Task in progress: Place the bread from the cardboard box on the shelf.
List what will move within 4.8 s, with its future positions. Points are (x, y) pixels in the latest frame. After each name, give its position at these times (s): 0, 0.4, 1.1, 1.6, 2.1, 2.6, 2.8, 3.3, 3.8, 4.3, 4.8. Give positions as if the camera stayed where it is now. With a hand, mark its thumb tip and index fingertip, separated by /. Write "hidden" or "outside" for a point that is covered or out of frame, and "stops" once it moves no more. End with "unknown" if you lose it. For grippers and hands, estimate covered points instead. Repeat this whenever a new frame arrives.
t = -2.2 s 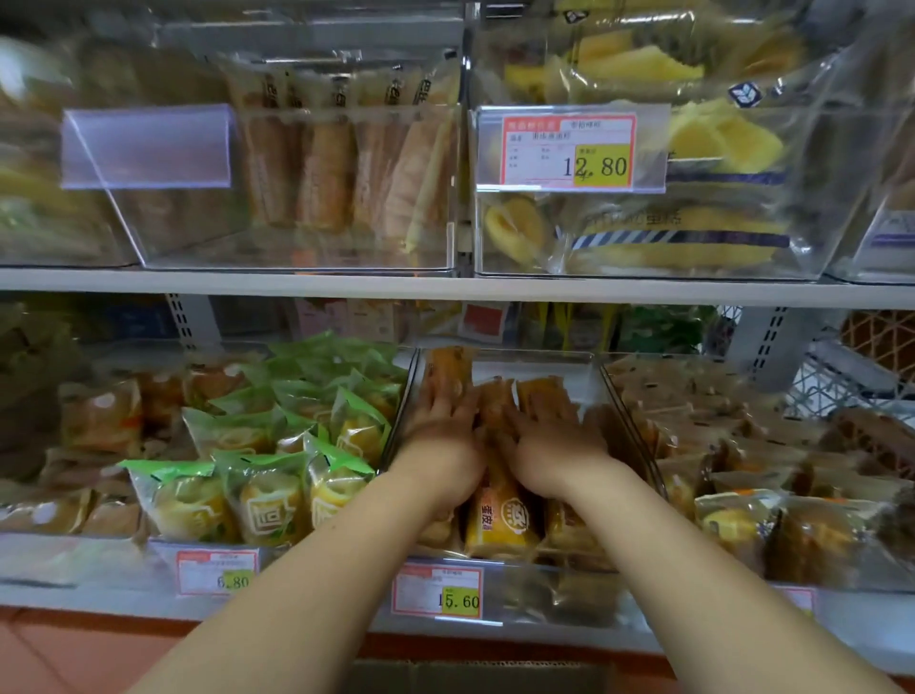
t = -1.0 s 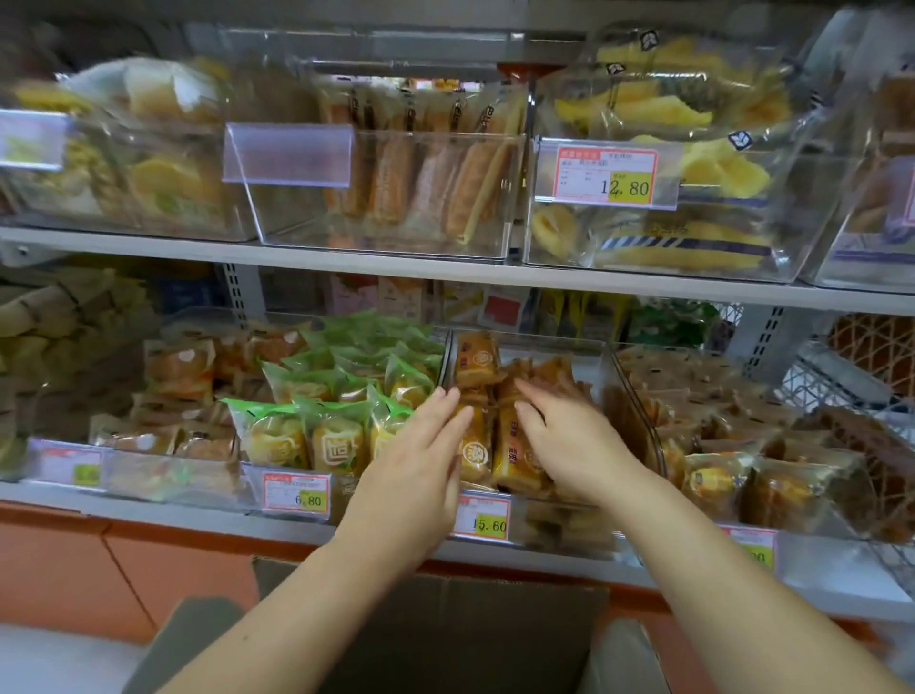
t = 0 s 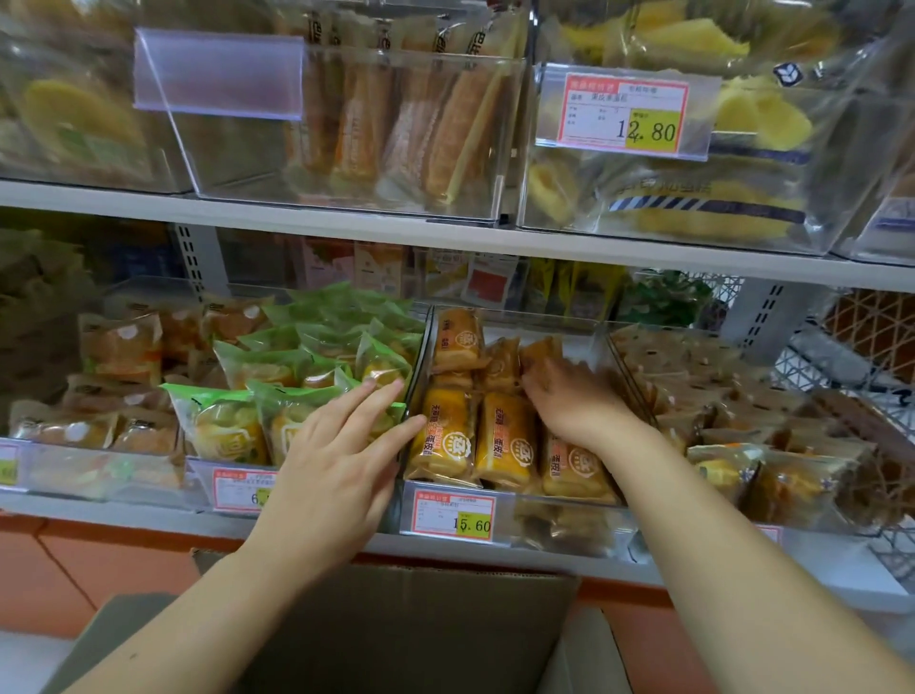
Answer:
left hand: (390, 466)/(408, 418) (387, 466)/(405, 421) (381, 484)/(404, 425) (384, 484)/(406, 425) (384, 486)/(406, 430) (500, 486)/(510, 433) (706, 499)/(702, 426) (715, 414)/(711, 371) (733, 422)/(722, 388) (687, 444)/(648, 373) (685, 455)/(647, 379)
right hand: (523, 376)/(536, 365) (448, 422)/(459, 392) (513, 449)/(521, 398) (498, 474)/(503, 416) (435, 487)/(439, 424) (633, 414)/(607, 367) (801, 433)/(771, 394) (728, 420)/(708, 386) (752, 450)/(732, 395) (706, 404)/(696, 374) (769, 415)/(745, 387)

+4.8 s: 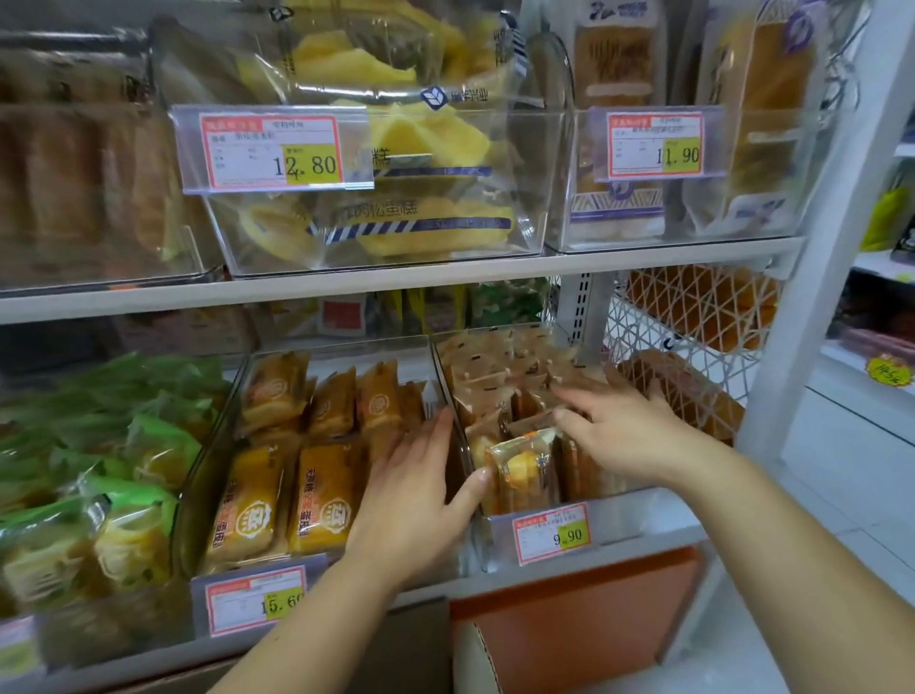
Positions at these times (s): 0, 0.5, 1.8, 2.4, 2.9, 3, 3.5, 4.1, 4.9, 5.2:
left hand: (486, 460)/(449, 391) (489, 467)/(450, 397) (495, 459)/(446, 388) (487, 456)/(447, 382) (484, 456)/(448, 384) (485, 455)/(447, 385) (485, 462)/(450, 392) outside outside outside
right hand: (554, 401)/(541, 376) (605, 454)/(578, 404) (539, 381)/(544, 350) (478, 375)/(476, 359) (450, 351)/(454, 340) (447, 356)/(451, 341) (470, 333)/(483, 339) (95, 488)/(113, 415) (22, 477)/(42, 427) outside

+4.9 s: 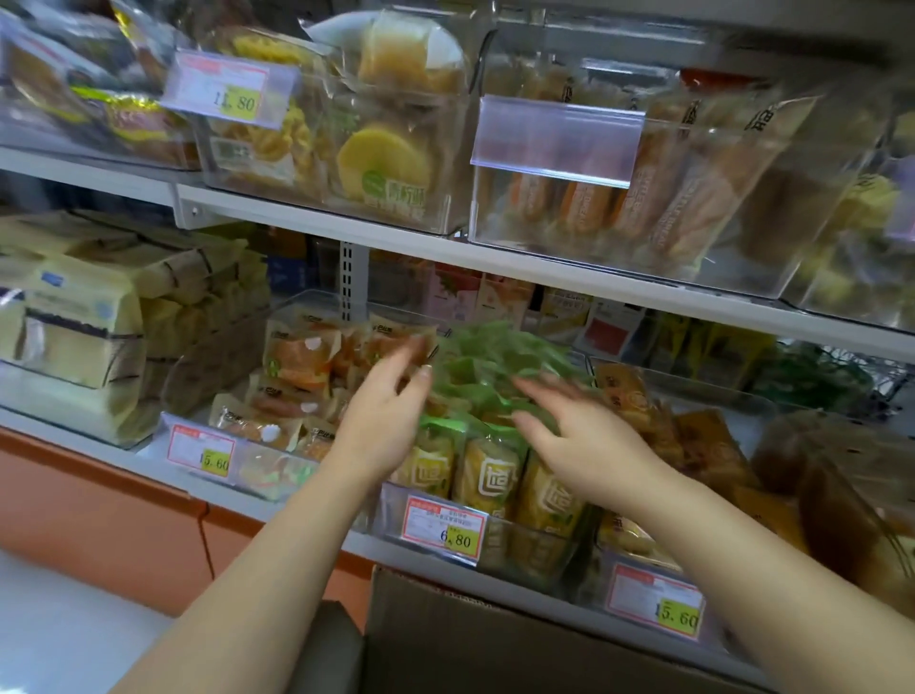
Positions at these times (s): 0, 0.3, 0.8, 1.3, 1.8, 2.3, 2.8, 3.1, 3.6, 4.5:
left hand: (424, 364)/(417, 330) (393, 417)/(393, 380) (393, 410)/(401, 383) (400, 416)/(401, 383) (398, 416)/(402, 382) (396, 419)/(401, 385) (397, 419)/(401, 384) (396, 419)/(400, 384) (397, 419)/(400, 383) (278, 381)/(286, 338)
right hand: (518, 407)/(513, 369) (452, 443)/(466, 386) (441, 411)/(466, 382) (470, 459)/(492, 402) (498, 383)/(504, 374) (561, 450)/(548, 404) (571, 426)/(565, 398) (568, 390)/(569, 382) (528, 374)/(536, 350) (308, 410)/(298, 345)

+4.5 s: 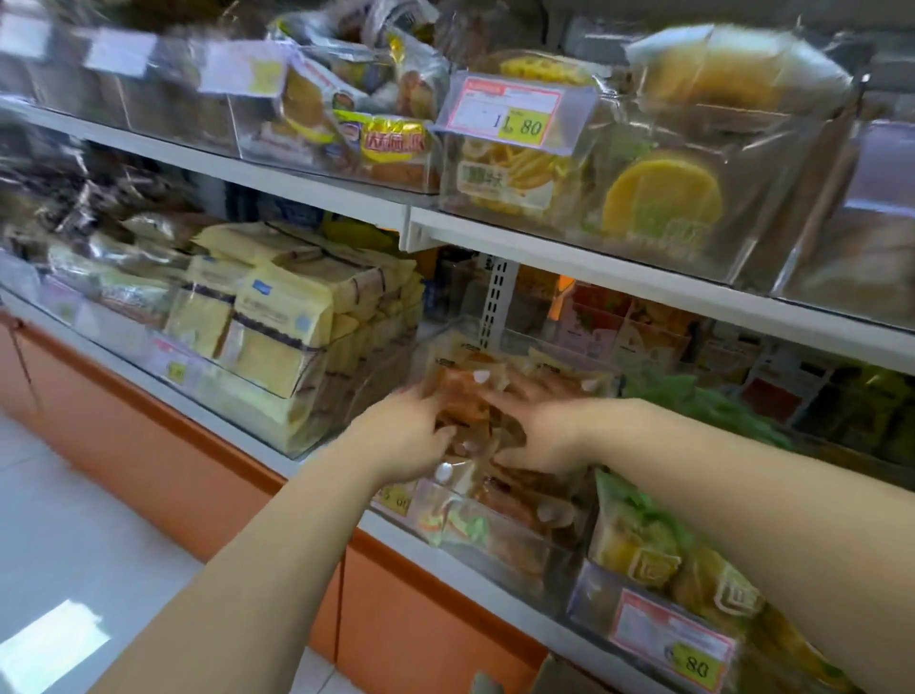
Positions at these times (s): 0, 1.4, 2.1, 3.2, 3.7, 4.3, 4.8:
left hand: (458, 418)/(463, 371) (365, 416)/(369, 368) (369, 412)/(369, 359) (382, 414)/(378, 354) (380, 414)/(376, 353) (381, 416)/(369, 357) (379, 415)/(367, 356)
right hand: (489, 457)/(476, 380) (456, 402)/(451, 371) (516, 371)/(499, 332) (544, 403)/(554, 370) (550, 424)/(544, 362) (520, 478)/(504, 418) (550, 443)/(558, 416)

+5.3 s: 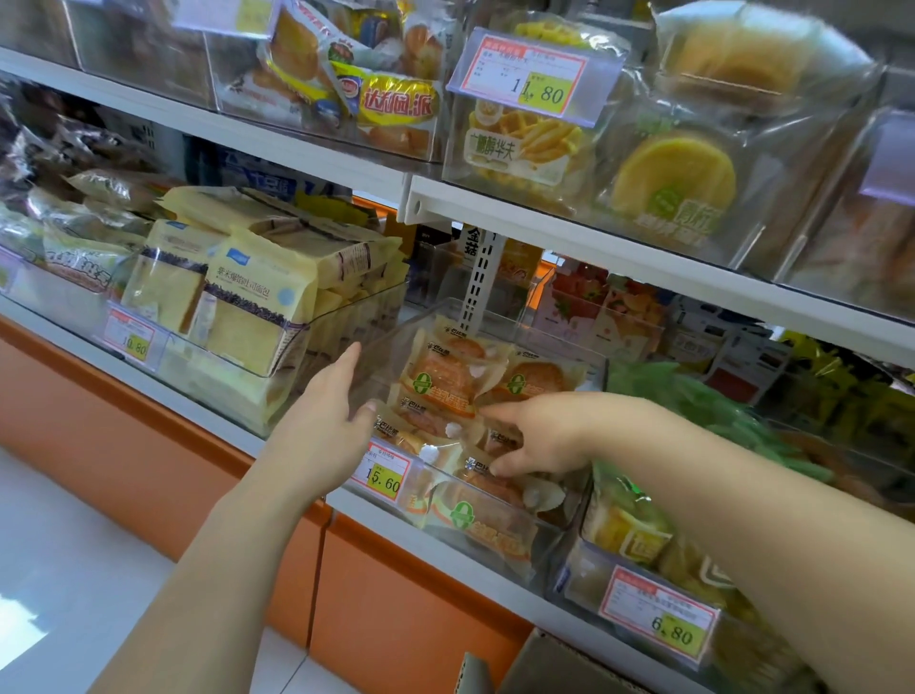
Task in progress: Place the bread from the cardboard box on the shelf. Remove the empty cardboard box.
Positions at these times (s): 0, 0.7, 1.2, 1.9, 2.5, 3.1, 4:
open cardboard box: (560, 671) (560, 671) (560, 671) outside outside outside outside
left hand: (378, 396)/(359, 334) (667, 501)/(689, 406) outside outside outside unknown
right hand: (485, 464)/(475, 398) (758, 586)/(707, 449) outside outside outside outside outside

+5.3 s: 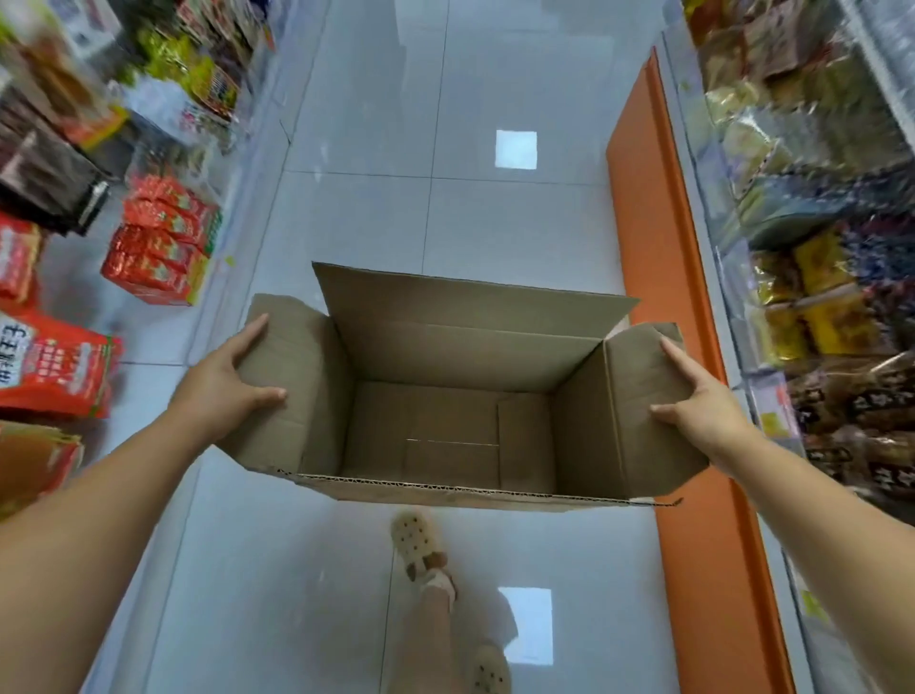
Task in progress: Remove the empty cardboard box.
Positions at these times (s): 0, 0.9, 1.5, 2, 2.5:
open cardboard box: (455, 415) (497, 77) outside outside outside
left hand: (286, 392)/(265, 312) (393, 62)/(379, 11) outside outside outside
right hand: (654, 407)/(661, 337) (625, 73)/(630, 29) outside outside (639, 8)/outside

